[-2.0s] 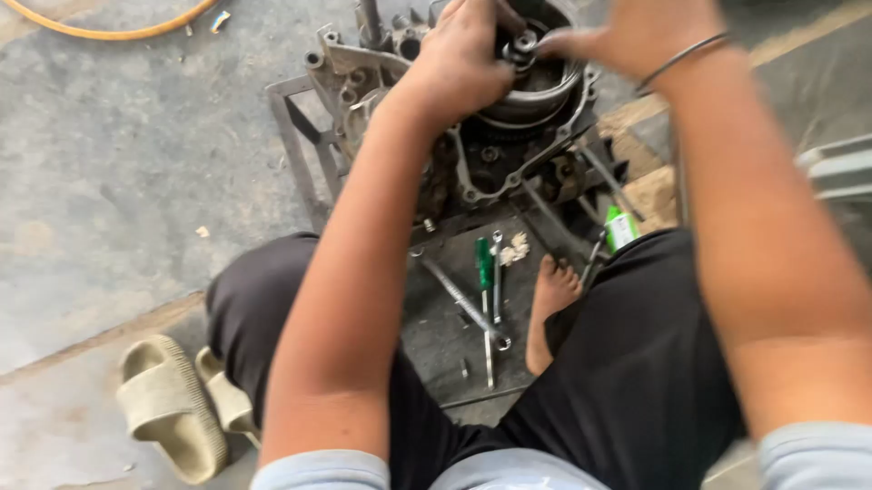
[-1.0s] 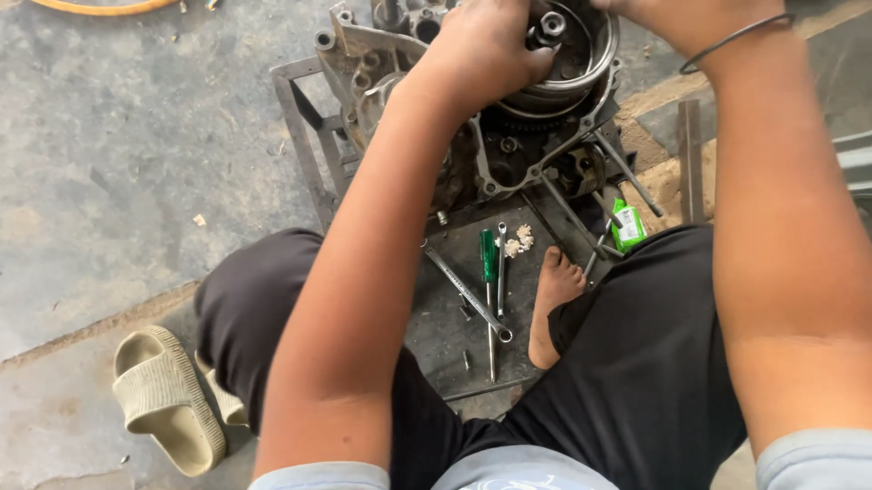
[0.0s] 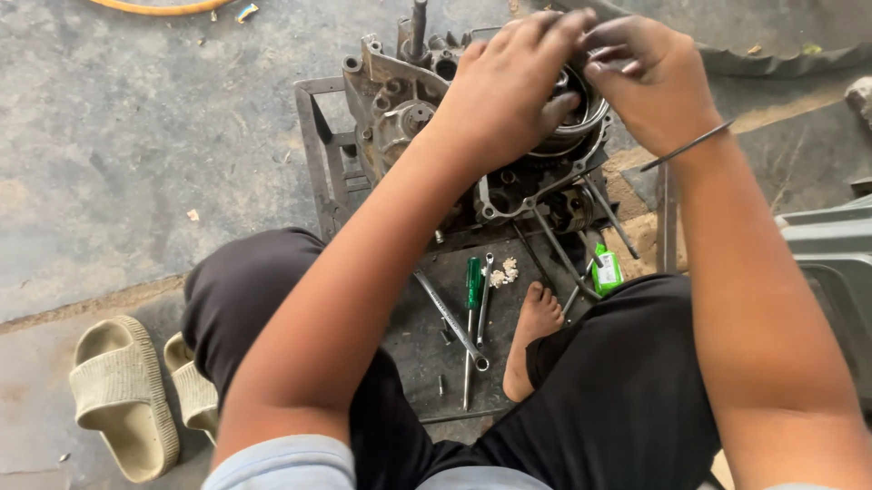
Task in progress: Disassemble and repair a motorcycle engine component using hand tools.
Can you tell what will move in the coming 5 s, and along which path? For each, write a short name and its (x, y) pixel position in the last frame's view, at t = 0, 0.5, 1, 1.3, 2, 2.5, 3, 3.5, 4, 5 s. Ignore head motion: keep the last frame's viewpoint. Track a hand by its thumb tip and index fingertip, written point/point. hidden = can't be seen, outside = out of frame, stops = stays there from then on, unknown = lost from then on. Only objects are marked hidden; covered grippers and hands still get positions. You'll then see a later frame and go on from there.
round metal flywheel rotor: (561, 98) (550, 97) (540, 105) (542, 110) (543, 102) (530, 110) stops
left hand: (566, 98)/(584, 14) outside (494, 14)/(534, 6) (548, 78)/(543, 48) (523, 84)/(539, 32) (509, 99)/(513, 54) (519, 114)/(517, 54) (524, 120)/(521, 64) (521, 119)/(519, 58) (525, 115)/(521, 54)
right hand: (591, 70)/(582, 49) (577, 53)/(569, 35) (552, 87)/(565, 63) (550, 87)/(567, 71) (539, 87)/(558, 58) (536, 107)/(534, 65) (536, 115)/(555, 92) (544, 131)/(528, 99) (530, 115)/(531, 84) (528, 113)/(530, 86)

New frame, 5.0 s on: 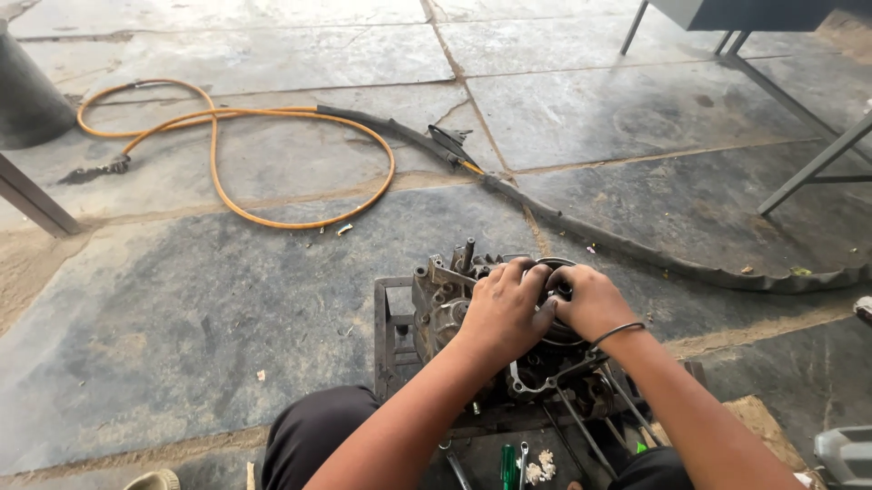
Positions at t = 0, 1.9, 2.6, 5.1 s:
round metal flywheel rotor: (556, 299) (691, 462) outside outside
right hand: (555, 302)/(554, 282) (644, 482)/(649, 452) outside outside

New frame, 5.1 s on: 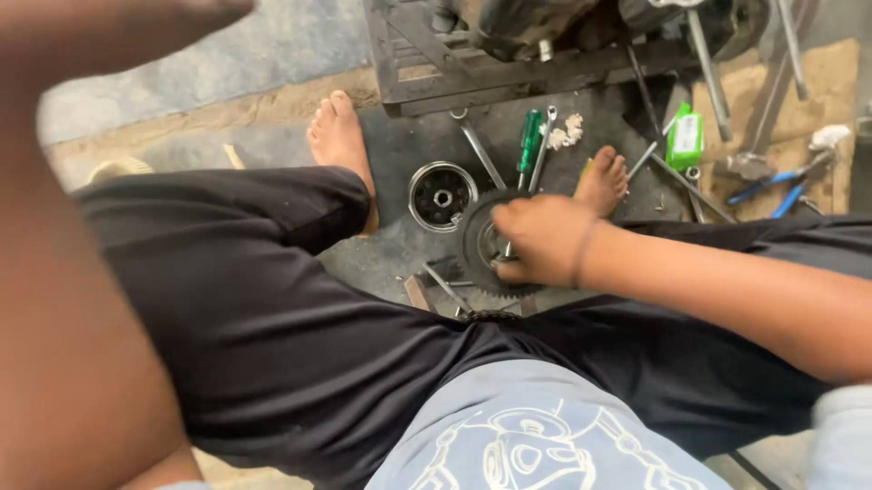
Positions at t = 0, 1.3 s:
large dark toothed gear: (499, 242) (456, 198)
left hand: (255, 21)/(200, 24) (349, 57)/outside
right hand: (504, 267)/(517, 227) (531, 183)/(540, 177)

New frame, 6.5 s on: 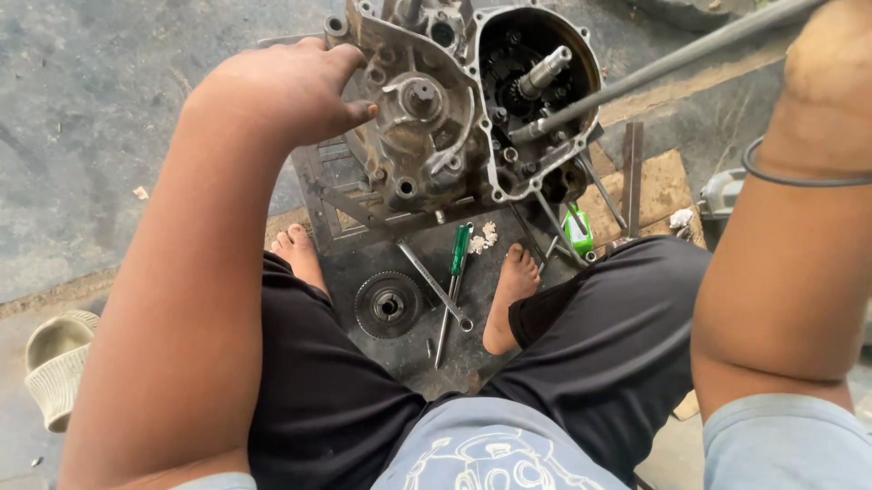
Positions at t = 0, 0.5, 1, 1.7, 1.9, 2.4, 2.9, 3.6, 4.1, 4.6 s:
long T-handle socket wrench: hidden hidden (685, 38) (675, 58) (658, 89) (622, 32) (681, 1) outside outside outside
left hand: (368, 115)/(353, 59) (396, 102)/(375, 42) unknown

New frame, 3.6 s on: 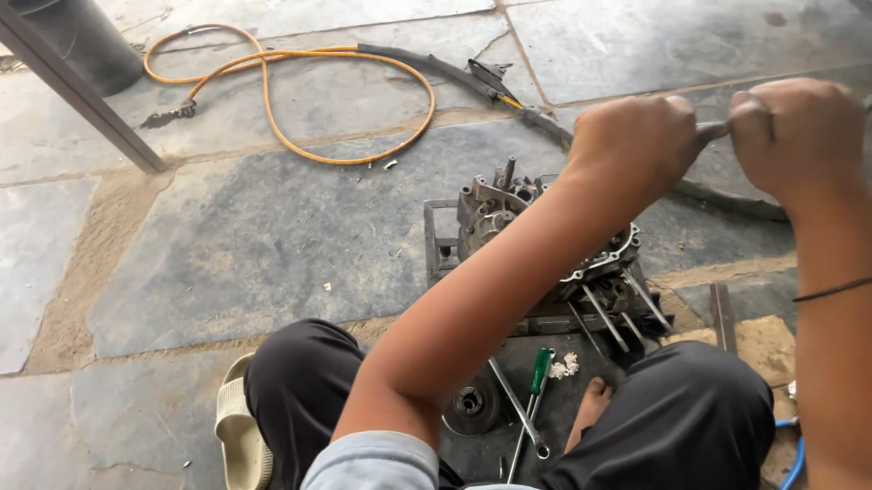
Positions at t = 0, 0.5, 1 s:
long T-handle socket wrench: (708, 133) (688, 140) (684, 128)
left hand: (727, 129)/(667, 138) (708, 145)/(646, 148) (707, 138)/(648, 153)
right hand: (757, 93)/(764, 137) (725, 104)/(745, 132) (713, 94)/(733, 123)

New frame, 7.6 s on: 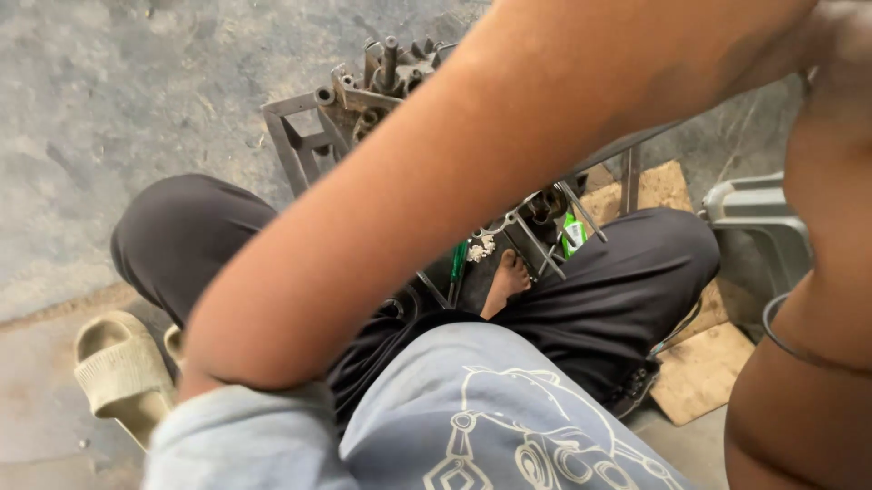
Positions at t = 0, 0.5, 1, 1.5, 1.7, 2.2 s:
long T-handle socket wrench: hidden hidden hidden (565, 117) (516, 145) (654, 59)

